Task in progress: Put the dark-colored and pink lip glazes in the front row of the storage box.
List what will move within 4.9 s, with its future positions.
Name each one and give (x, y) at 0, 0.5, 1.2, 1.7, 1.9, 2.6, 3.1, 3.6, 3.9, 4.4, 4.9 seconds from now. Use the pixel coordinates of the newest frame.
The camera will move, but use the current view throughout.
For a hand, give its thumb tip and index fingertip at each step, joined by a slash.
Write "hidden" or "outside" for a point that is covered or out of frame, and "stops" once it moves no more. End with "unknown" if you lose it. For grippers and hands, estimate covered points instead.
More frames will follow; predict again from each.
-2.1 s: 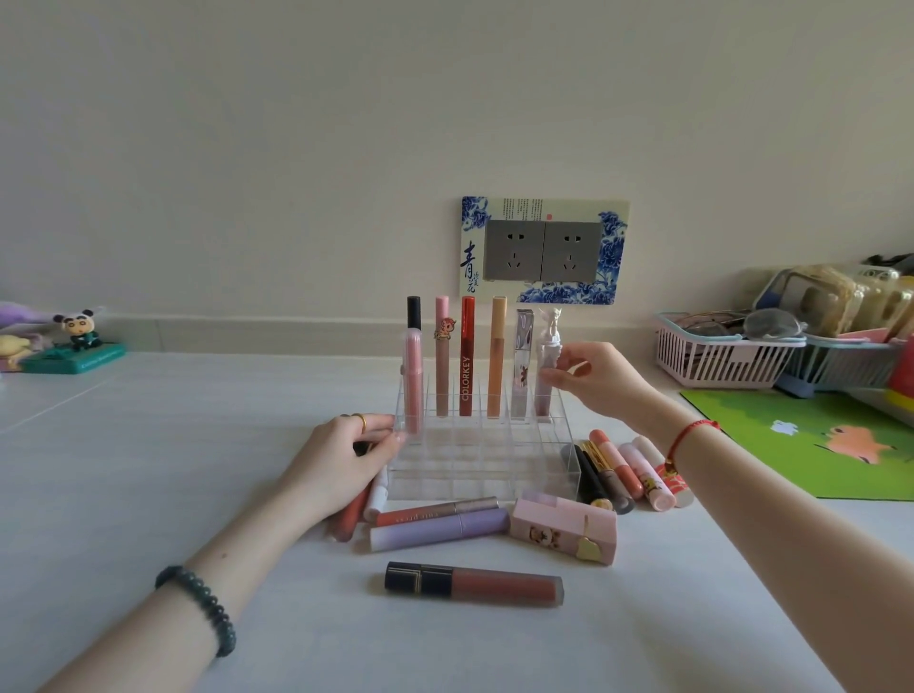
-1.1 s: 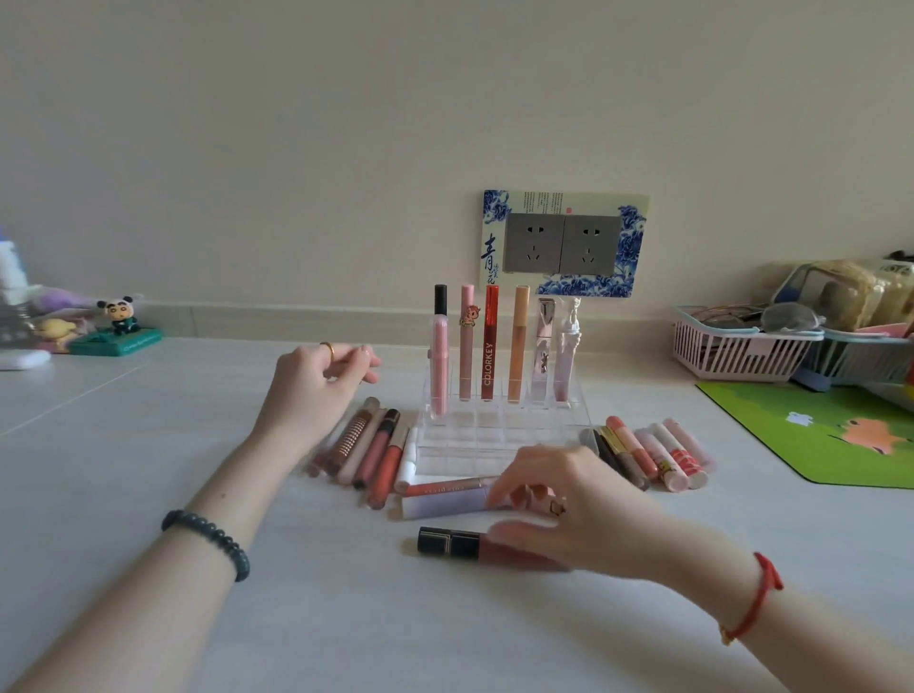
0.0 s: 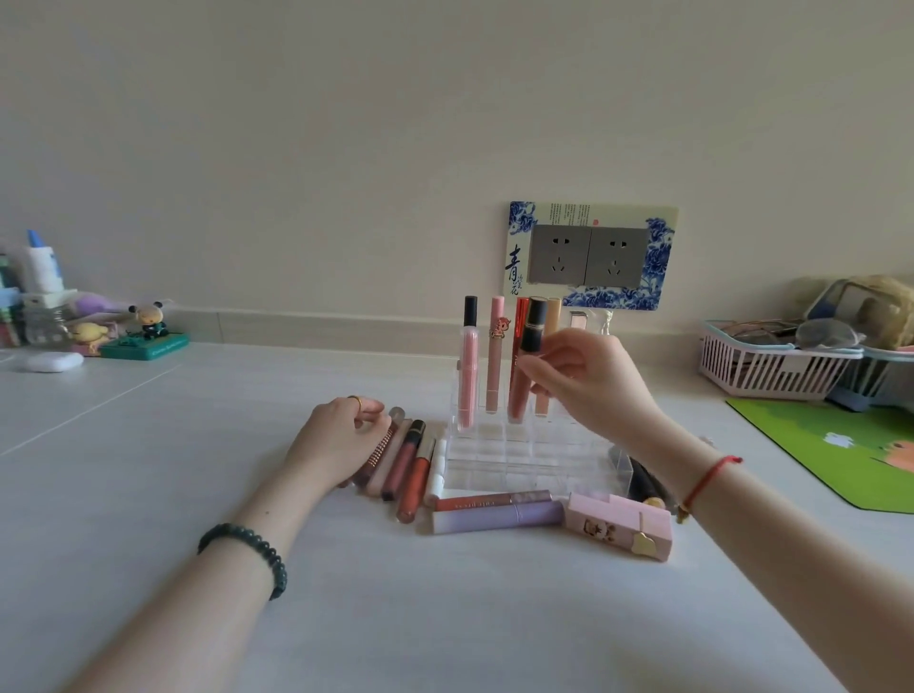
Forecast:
brown-red lip glaze with black and gold cap: (526, 361) (500, 368) (496, 376) stops
striped lip glaze with clear cap: (380, 447) (380, 447) (380, 447) (380, 447) (380, 447) (378, 449) (378, 435) (386, 385) (442, 386) (530, 357) (525, 359)
left hand: (386, 408)/(384, 400) (385, 409)/(384, 401) (384, 409)/(383, 401) (378, 395)/(379, 387) (380, 378)/(378, 378) (406, 406)/(401, 406) (405, 385)/(396, 379) (397, 321)/(381, 306) (446, 312)/(439, 300) (468, 327)/(467, 314) (430, 412)/(436, 400)
right hand: (520, 361)/(521, 354) (493, 361)/(497, 357) (490, 376)/(495, 373) (516, 392)/(520, 378) (543, 433)/(544, 420) (541, 448)/(540, 435) (544, 446)/(536, 433) (534, 440)/(530, 425) (476, 423)/(482, 388) (518, 366)/(522, 345) (522, 364)/(523, 345)

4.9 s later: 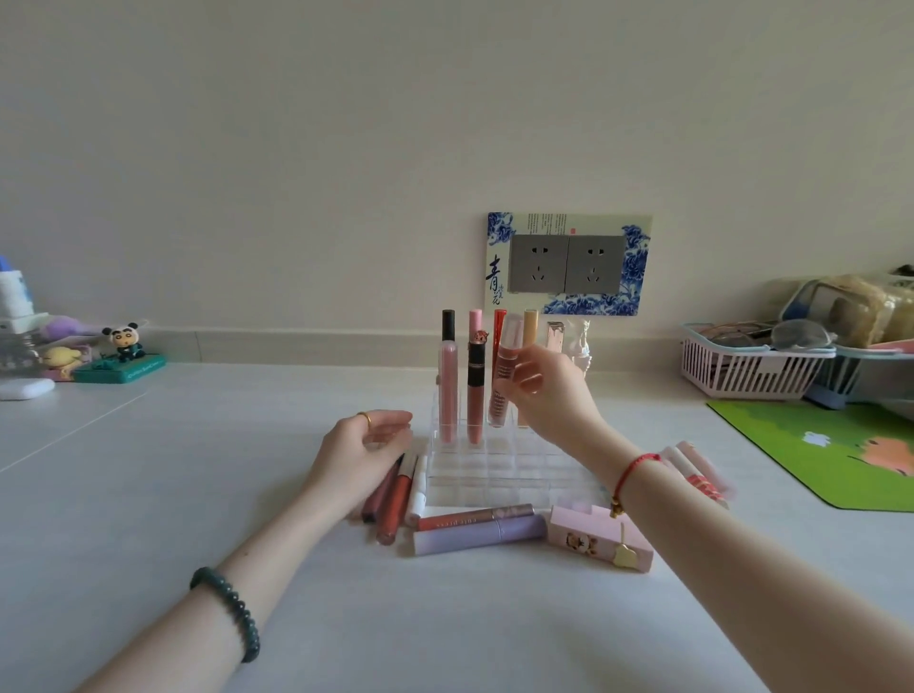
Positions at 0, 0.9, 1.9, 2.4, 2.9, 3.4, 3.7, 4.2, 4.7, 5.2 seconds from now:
striped lip glaze with clear cap: (504, 372) (501, 393) stops
slim pale pink lip glaze: (368, 479) (368, 479) (368, 479) (368, 479) (366, 482) (352, 481) (364, 452) (434, 403) (513, 435) (559, 361)
left hand: (410, 428)/(416, 416) (410, 431)/(418, 419) (354, 402)/(360, 388) (379, 427)/(375, 415) (391, 422)/(381, 423) (389, 438)/(383, 441) (390, 393)/(395, 397) (410, 339)/(420, 330) (491, 366)/(501, 356) (426, 382)/(432, 373)
right hand: (501, 376)/(502, 356) (496, 397)/(497, 378) (537, 469)/(528, 452) (521, 503)/(511, 487) (518, 499)/(509, 487) (518, 499)/(508, 487) (516, 499)/(505, 489) (483, 482)/(477, 444) (496, 433)/(494, 423) (550, 372)/(549, 351)

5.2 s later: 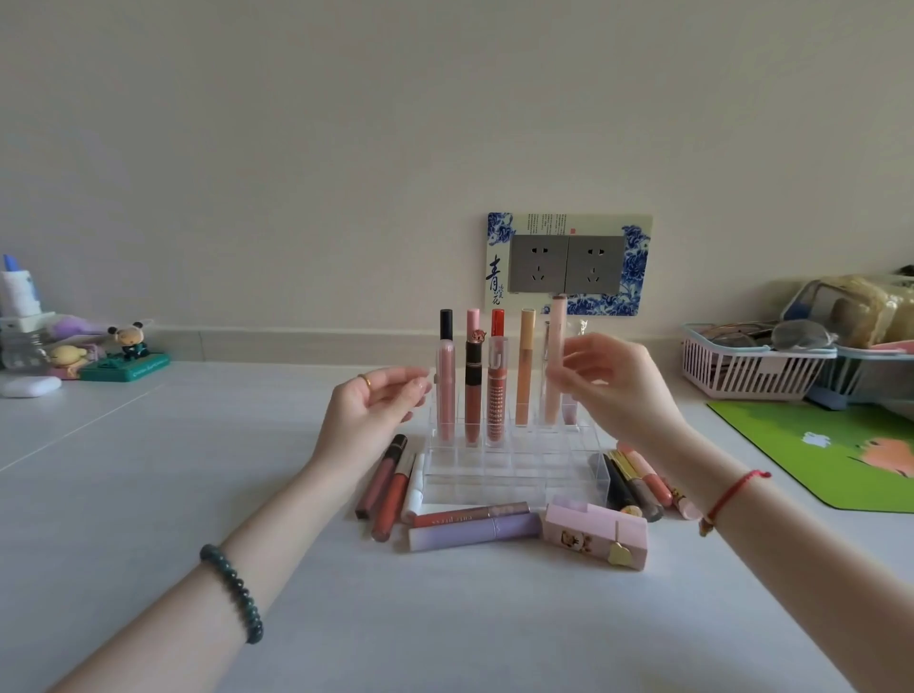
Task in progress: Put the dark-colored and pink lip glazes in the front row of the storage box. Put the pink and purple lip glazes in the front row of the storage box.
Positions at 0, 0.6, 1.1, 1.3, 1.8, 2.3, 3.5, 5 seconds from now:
slim pale pink lip glaze: (554, 360) (528, 387) (523, 393) stops
dark rose lip glaze with black cap: (380, 477) (380, 477) (380, 477) (380, 477) (380, 477) (382, 480) (553, 425) (549, 394)
left hand: (423, 381)/(428, 371) (414, 426)/(418, 412) (404, 422)/(408, 409) (390, 409)/(395, 399) (381, 431)/(386, 420) (392, 456)/(392, 442) (516, 415)/(525, 380) (434, 452)/(426, 422)
right hand: (546, 371)/(545, 350) (526, 393)/(522, 380) (522, 400)/(517, 385) (522, 401)/(517, 385) (541, 402)/(542, 381) (593, 419)/(586, 410) (536, 422)/(525, 401) (550, 382)/(550, 375)

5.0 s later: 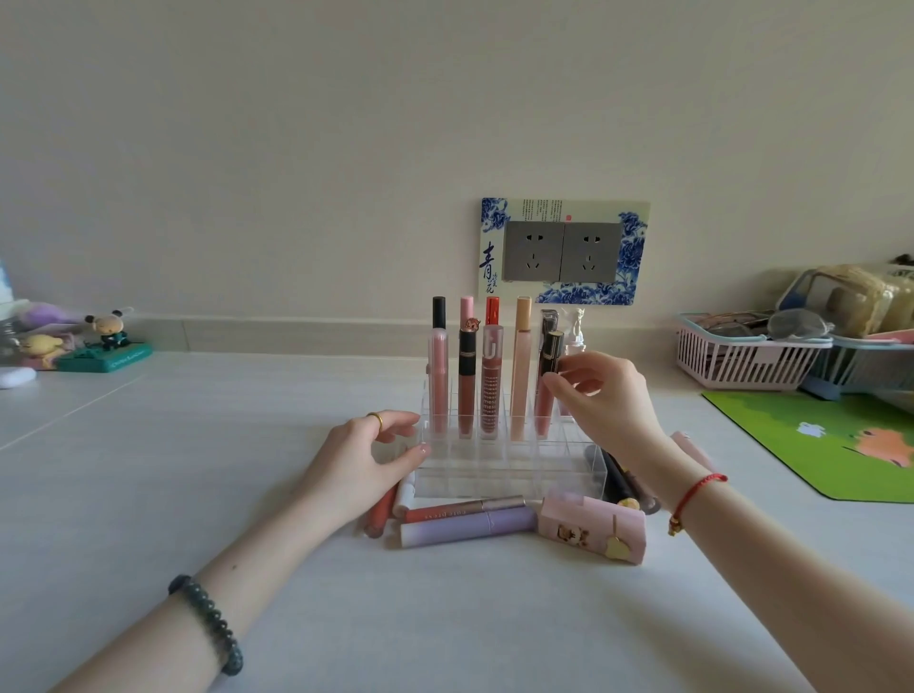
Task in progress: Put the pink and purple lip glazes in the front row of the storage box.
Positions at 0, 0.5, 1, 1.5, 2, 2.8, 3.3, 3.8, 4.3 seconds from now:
purple lip glaze: (468, 526) (468, 526) (468, 526) (471, 523) (480, 488) (599, 335) (578, 380) (573, 388) (574, 387)
left hand: (427, 445)/(418, 414) (426, 446)/(419, 414) (421, 436)/(422, 428) (485, 525)/(484, 492) (482, 499)/(484, 487) (444, 430)/(451, 417) (428, 442)/(420, 418) (424, 441)/(417, 418) (404, 428)/(399, 407)
right hand: (546, 372)/(546, 365) (546, 372)/(545, 369) (548, 376)/(553, 363) (511, 422)/(510, 416) (493, 491)/(479, 475) (595, 319)/(597, 305) (573, 361)/(574, 352) (567, 373)/(566, 365) (568, 388)/(571, 369)

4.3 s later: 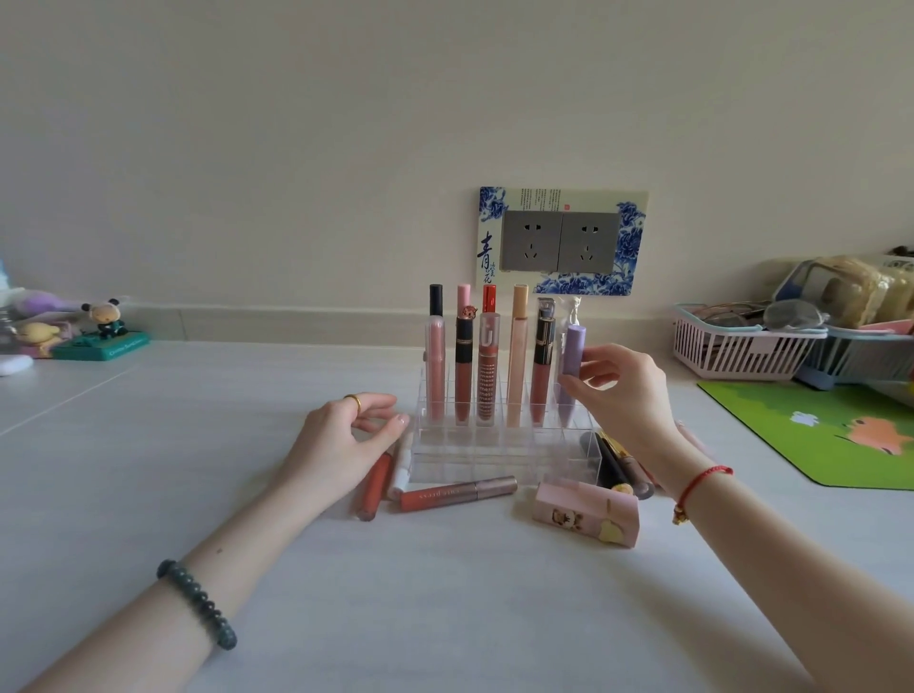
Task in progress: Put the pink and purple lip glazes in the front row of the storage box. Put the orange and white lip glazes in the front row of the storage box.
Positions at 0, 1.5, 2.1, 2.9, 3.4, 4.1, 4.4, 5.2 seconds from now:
orange lip glaze with silver cap: (378, 479) (397, 363) (421, 367) (422, 394) (415, 396) stops
red lip glaze with silver gradient cap: (457, 493) (457, 493) (457, 493) (457, 493) (457, 493) (443, 494) (454, 497) (439, 396)
left hand: (401, 414)/(396, 394) (411, 360)/(414, 342) (440, 369)/(435, 349) (435, 395)/(433, 374) (428, 392)/(428, 376) (468, 487)/(453, 467) (472, 495)/(459, 477) (456, 403)/(450, 400)
right hand: (564, 376)/(567, 357) (449, 389)/(441, 368) (431, 381)/(426, 393) (430, 397)/(426, 408) (445, 385)/(443, 377) (468, 475)/(458, 456) (473, 480)/(458, 464) (449, 395)/(452, 381)

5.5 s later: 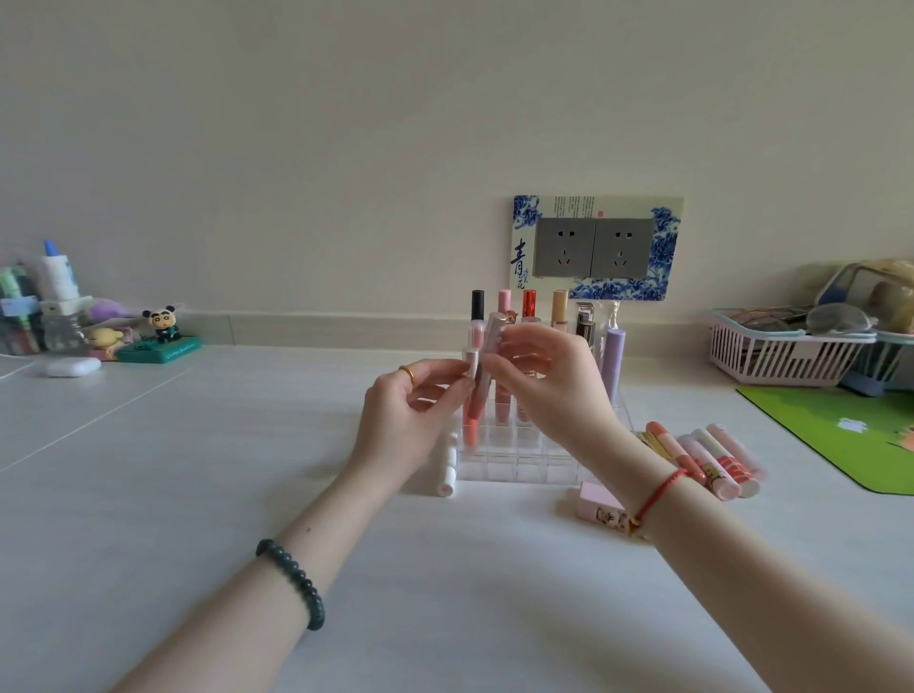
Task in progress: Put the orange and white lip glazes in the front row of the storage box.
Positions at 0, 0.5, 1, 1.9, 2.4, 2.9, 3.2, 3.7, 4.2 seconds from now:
red lip glaze with silver gradient cap: (484, 369) (505, 387) (503, 404) stops
white and pink gradient lip glaze: (366, 445) (366, 445) (366, 445) (366, 439) (370, 380) (478, 359) (505, 371) (563, 356) (538, 390)
left hand: (472, 378)/(480, 377) (444, 371)/(451, 364) (370, 365)/(375, 370) (372, 429)/(364, 444) (365, 375)/(367, 381) (466, 369)/(483, 364) (494, 382)/(503, 374) (447, 378)/(448, 366) (444, 385)/(447, 370)
right hand: (481, 355)/(484, 335) (506, 374)/(505, 352) (501, 392)/(499, 371) (503, 396)/(503, 366) (516, 387)/(520, 359) (483, 385)/(484, 357) (489, 375)/(489, 362) (551, 352)/(549, 339) (531, 379)/(527, 373)

